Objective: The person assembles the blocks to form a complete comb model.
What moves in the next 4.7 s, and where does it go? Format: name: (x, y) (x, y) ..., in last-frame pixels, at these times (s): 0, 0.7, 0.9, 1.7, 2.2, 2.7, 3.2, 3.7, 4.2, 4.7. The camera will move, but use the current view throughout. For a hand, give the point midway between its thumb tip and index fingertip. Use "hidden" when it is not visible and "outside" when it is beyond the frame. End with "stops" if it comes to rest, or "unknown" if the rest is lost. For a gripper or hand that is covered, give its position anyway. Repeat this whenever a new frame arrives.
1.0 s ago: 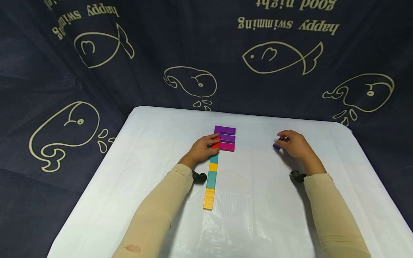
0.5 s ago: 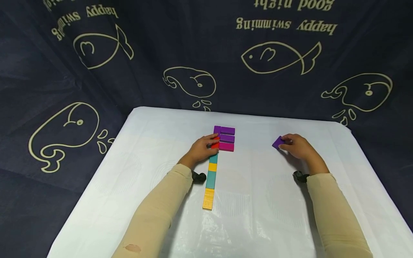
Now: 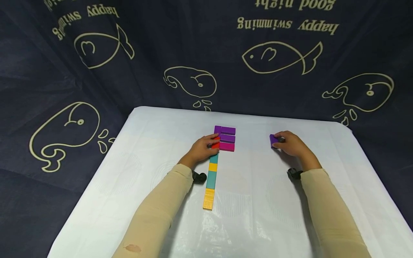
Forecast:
purple rectangular block: (274, 141) (271, 139) (270, 140) (260, 140) (250, 143) (240, 149) (233, 153) (228, 156) stops
right hand: (276, 140) (272, 139) (271, 140) (262, 140) (253, 144) (242, 150) (234, 155) (230, 157) (226, 157) (226, 156)

